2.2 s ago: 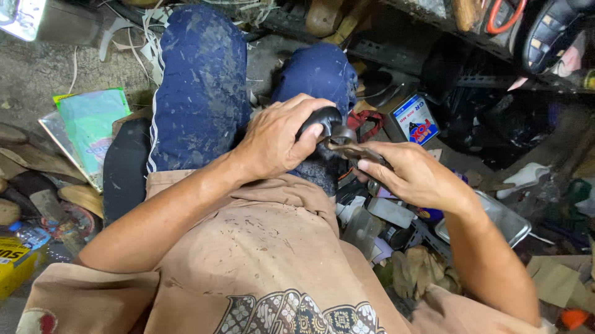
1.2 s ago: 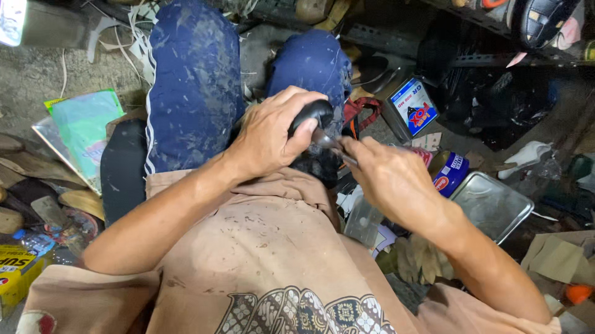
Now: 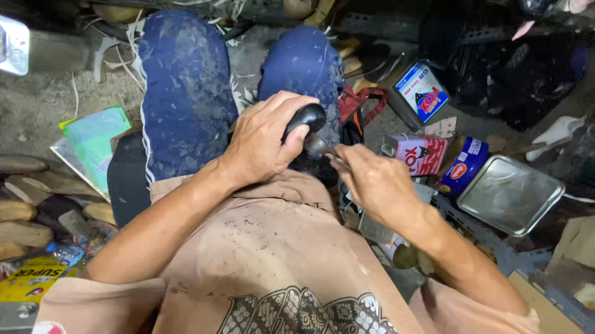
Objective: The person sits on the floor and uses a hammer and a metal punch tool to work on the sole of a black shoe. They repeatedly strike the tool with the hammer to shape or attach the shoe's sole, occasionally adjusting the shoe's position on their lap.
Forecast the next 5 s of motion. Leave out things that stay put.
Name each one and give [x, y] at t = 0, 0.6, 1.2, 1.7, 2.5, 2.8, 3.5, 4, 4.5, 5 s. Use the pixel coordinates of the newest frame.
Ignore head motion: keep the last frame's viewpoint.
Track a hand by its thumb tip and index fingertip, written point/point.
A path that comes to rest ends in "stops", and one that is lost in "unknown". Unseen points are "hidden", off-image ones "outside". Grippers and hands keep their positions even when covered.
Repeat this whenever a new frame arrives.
black shoe on a wooden last: [299, 122] [298, 127] [291, 123] [295, 126] [261, 134] [259, 137] [259, 136] [265, 131] [273, 105] [262, 111]
metal pincers: [332, 155] [335, 163] [323, 160] [308, 204] [319, 193] stops
cobbler's hammer with wooden handle: hidden hidden hidden hidden [432, 114] [421, 120] [387, 114] [430, 83] [422, 83] [349, 112]
left hand: [305, 126]/[316, 98] [308, 133]/[317, 104] [298, 125]/[313, 103] [314, 130]/[321, 102] [324, 131]/[293, 68] [320, 132]/[290, 65] [326, 132]/[290, 66] [320, 130]/[294, 61] [292, 95]/[261, 34] [282, 77]/[277, 54]
right hand: [338, 167]/[336, 154] [346, 175]/[343, 160] [332, 171]/[332, 167] [323, 206]/[317, 184] [384, 135]/[380, 95] [365, 135]/[353, 112] [347, 130]/[321, 107] [386, 115]/[399, 131] [407, 114]/[392, 98] [312, 117]/[322, 131]

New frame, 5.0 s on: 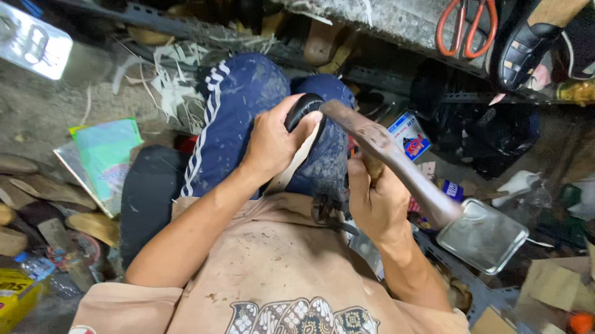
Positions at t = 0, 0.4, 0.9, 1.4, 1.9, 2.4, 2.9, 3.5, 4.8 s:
black shoe on a wooden last: [296, 139] [290, 141] [290, 143] [292, 142] [292, 143] [292, 142] [292, 141] [292, 140] [281, 150]
cobbler's hammer with wooden handle: [377, 148] [346, 129] [342, 128] [346, 128] [343, 130] [347, 127] [344, 126] [377, 127] [394, 161]
left hand: [319, 114]/[315, 95] [311, 112]/[309, 93] [309, 111]/[310, 91] [312, 112]/[313, 92] [313, 111]/[312, 92] [315, 110]/[313, 92] [316, 110]/[314, 92] [320, 112]/[315, 92] [333, 162]/[316, 112]
right hand: [346, 149]/[352, 161] [329, 142]/[333, 148] [330, 137]/[333, 139] [328, 141]/[331, 142] [324, 137]/[335, 153] [328, 137]/[340, 150] [329, 138]/[333, 153] [334, 133]/[340, 147] [375, 166]/[366, 183]

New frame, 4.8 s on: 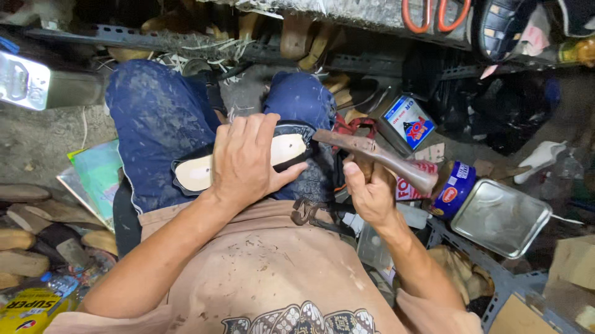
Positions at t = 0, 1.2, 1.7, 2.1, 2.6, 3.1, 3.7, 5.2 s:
black shoe on a wooden last: [245, 158] [248, 158] [249, 164] [255, 162] [251, 162] [263, 162] [257, 171] [276, 163]
cobbler's hammer with wooden handle: [370, 154] [357, 166] [351, 181] [358, 165] [387, 167] [379, 176] [352, 192] [417, 157]
left hand: [304, 163]/[276, 115] [307, 168]/[281, 121] [312, 165]/[281, 119] [318, 161]/[282, 120] [312, 161]/[277, 122] [309, 170]/[304, 135] [315, 174]/[305, 146] [327, 171]/[318, 151]
right hand: [350, 161]/[345, 180] [336, 178]/[342, 182] [333, 194]/[346, 201] [377, 165]/[387, 163] [353, 166]/[344, 196] [362, 183]/[359, 198] [341, 197]/[335, 185] [383, 164]/[371, 158]

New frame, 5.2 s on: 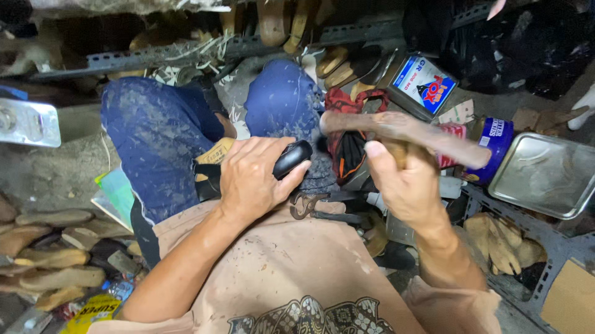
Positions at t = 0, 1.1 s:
right hand: [360, 148]/[348, 143] [362, 151]/[365, 178]

